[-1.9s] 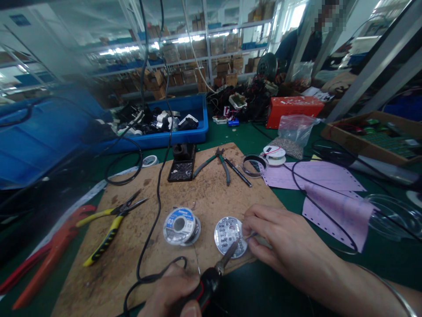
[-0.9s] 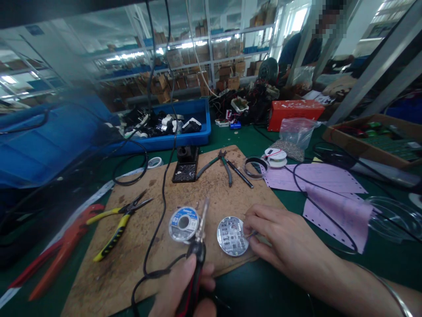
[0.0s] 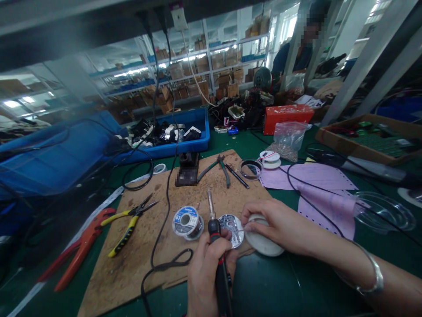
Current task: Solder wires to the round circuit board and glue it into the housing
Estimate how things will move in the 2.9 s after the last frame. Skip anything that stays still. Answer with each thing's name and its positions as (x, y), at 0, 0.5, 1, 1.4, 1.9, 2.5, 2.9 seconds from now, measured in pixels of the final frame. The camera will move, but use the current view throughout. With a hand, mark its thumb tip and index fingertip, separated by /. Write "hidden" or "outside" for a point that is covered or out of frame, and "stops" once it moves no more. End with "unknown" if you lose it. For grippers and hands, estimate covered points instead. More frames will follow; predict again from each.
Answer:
right hand: (247, 226)/(245, 228) (248, 222)/(246, 224) (251, 225)/(243, 227) (253, 228)/(245, 230) (248, 224)/(248, 226) (246, 223)/(247, 219) (249, 230)/(248, 228)

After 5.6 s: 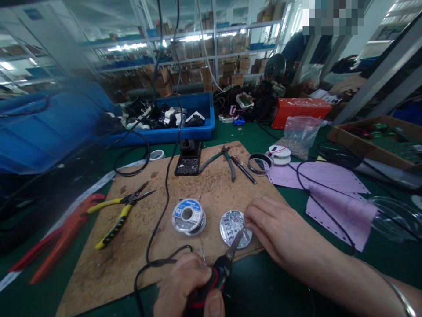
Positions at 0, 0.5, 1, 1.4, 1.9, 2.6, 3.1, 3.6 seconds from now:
black and red soldering iron: hidden hidden (209, 254) (225, 245) (225, 249) (225, 247) (224, 241) (223, 240)
right hand: (251, 223)/(247, 226) (251, 225)/(246, 227) (250, 224)/(246, 226) (255, 224)/(246, 221) (264, 220)/(257, 222) (263, 226)/(260, 230) (251, 216)/(247, 223) (252, 223)/(250, 230)

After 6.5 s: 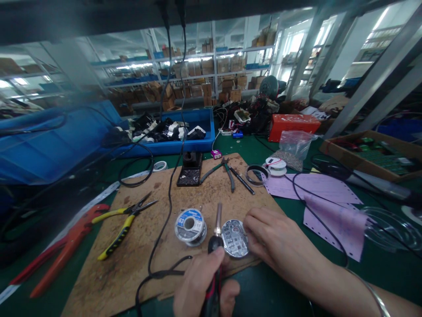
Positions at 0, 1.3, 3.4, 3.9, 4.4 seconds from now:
black and red soldering iron: hidden (223, 250) hidden (201, 294) (139, 296)

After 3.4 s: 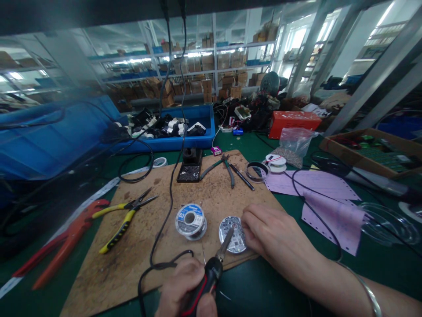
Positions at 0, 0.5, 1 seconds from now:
black and red soldering iron: hidden (202, 284) (142, 285)

